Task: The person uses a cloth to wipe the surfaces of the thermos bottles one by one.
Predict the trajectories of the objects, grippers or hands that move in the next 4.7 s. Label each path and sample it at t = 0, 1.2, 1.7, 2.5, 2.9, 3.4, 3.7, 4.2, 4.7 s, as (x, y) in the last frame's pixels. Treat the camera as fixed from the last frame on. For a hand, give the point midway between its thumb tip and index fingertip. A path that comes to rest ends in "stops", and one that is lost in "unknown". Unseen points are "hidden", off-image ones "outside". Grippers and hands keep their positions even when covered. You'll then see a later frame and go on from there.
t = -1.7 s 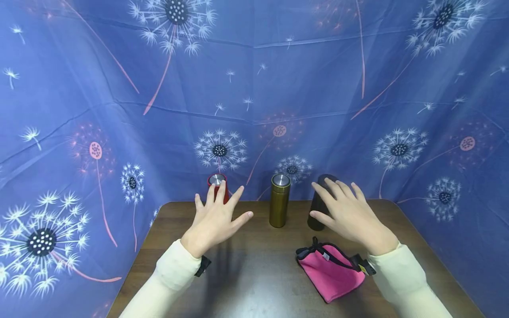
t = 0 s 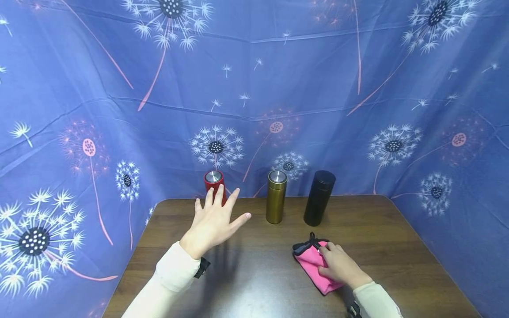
pink cloth with black trim: (320, 266) (322, 259) (322, 257) (322, 251) (326, 238) (334, 232) (336, 236) (333, 239) (331, 239)
right hand: (326, 266) (331, 258) (330, 256) (332, 252) (337, 238) (346, 232) (346, 235) (343, 239) (341, 239)

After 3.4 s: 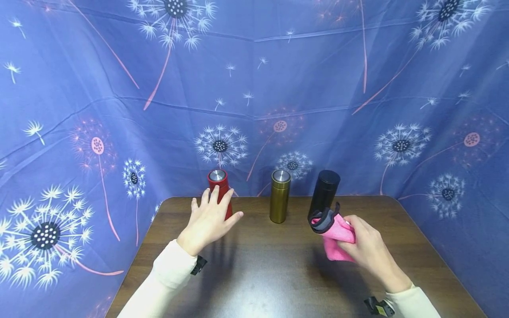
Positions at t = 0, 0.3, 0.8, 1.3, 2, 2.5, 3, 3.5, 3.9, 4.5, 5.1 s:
pink cloth with black trim: (334, 233) (335, 236) (332, 239) (330, 240) (328, 241) (327, 243) (322, 243) (314, 242) (295, 242) (280, 249) (278, 260)
red thermos bottle: (220, 193) (220, 193) (220, 193) (223, 198) (238, 208) (256, 244) (262, 256) (267, 254) (266, 251) stops
left hand: (241, 202) (239, 192) (234, 171) (228, 177) (246, 189) (268, 223) (275, 236) stops
right hand: (348, 233) (348, 236) (345, 239) (343, 240) (341, 241) (339, 243) (335, 242) (327, 240) (305, 241) (286, 246) (282, 257)

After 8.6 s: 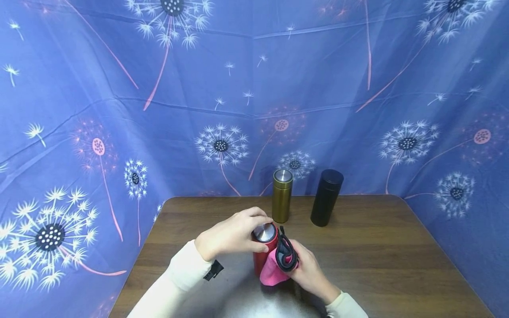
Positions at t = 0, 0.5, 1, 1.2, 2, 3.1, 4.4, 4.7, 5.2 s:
pink cloth with black trim: (278, 261) (279, 244) (279, 248) (279, 253) (277, 265) (279, 245) (278, 254) (279, 244) (276, 240)
right hand: (284, 256) (288, 244) (286, 247) (285, 250) (283, 261) (287, 244) (283, 249) (287, 240) (278, 239)

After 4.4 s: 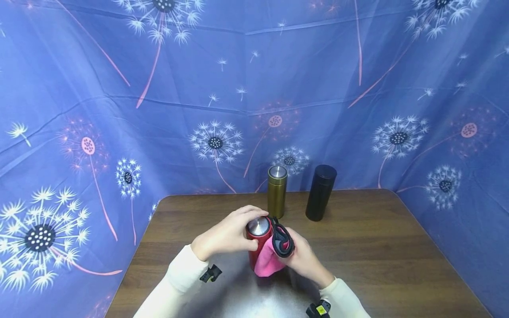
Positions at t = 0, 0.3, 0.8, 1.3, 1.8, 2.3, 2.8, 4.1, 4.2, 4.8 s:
pink cloth with black trim: (274, 250) (274, 240) (272, 236) (255, 237) (260, 235) (270, 233) (261, 237) (280, 223) (284, 222) (303, 219)
red thermos bottle: (257, 247) (255, 245) (254, 249) (257, 264) (255, 262) (254, 255) (257, 265) (255, 242) (254, 239) (241, 222)
left hand: (267, 230) (265, 229) (263, 232) (260, 233) (260, 236) (264, 233) (261, 233) (250, 226) (246, 223) (213, 211)
right hand: (279, 244) (282, 236) (273, 235) (258, 241) (263, 231) (271, 230) (266, 243) (283, 220) (287, 218) (311, 211)

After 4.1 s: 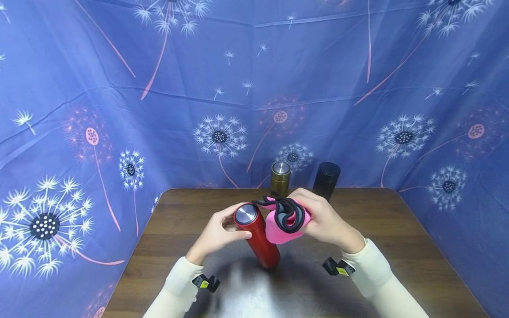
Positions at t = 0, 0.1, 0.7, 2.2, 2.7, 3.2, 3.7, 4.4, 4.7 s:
pink cloth with black trim: (285, 220) (289, 219) (309, 217) (301, 217) (291, 228) (295, 231) (303, 225) (295, 232) (293, 236)
red thermos bottle: (258, 238) (258, 235) (245, 218) (238, 209) (236, 202) (240, 206) (242, 211) (240, 208) (240, 206)
left hand: (254, 222) (250, 219) (217, 206) (205, 206) (204, 201) stops
right hand: (288, 217) (292, 216) (317, 210) (303, 213) (296, 226) (300, 226) (306, 222) (302, 230) (299, 233)

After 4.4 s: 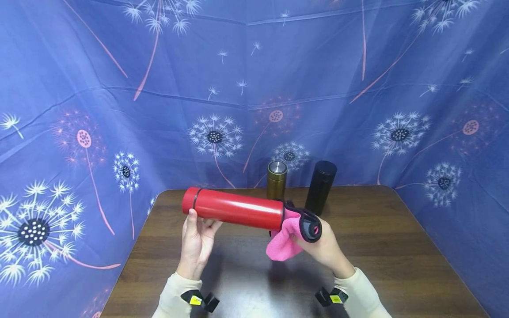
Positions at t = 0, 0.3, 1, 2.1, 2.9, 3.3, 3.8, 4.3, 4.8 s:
pink cloth with black trim: (292, 232) (290, 236) (303, 229) (310, 241) (310, 242) (310, 241) (308, 242) (310, 244) (312, 245)
red thermos bottle: (235, 209) (236, 207) (234, 203) (218, 178) (218, 183) (217, 187) stops
left hand: (201, 205) (203, 203) (201, 198) (205, 161) (215, 165) (215, 170) (213, 171) (211, 190) (220, 220)
right hand: (299, 230) (296, 233) (312, 228) (319, 238) (318, 240) (319, 241) (318, 242) (320, 242) (322, 245)

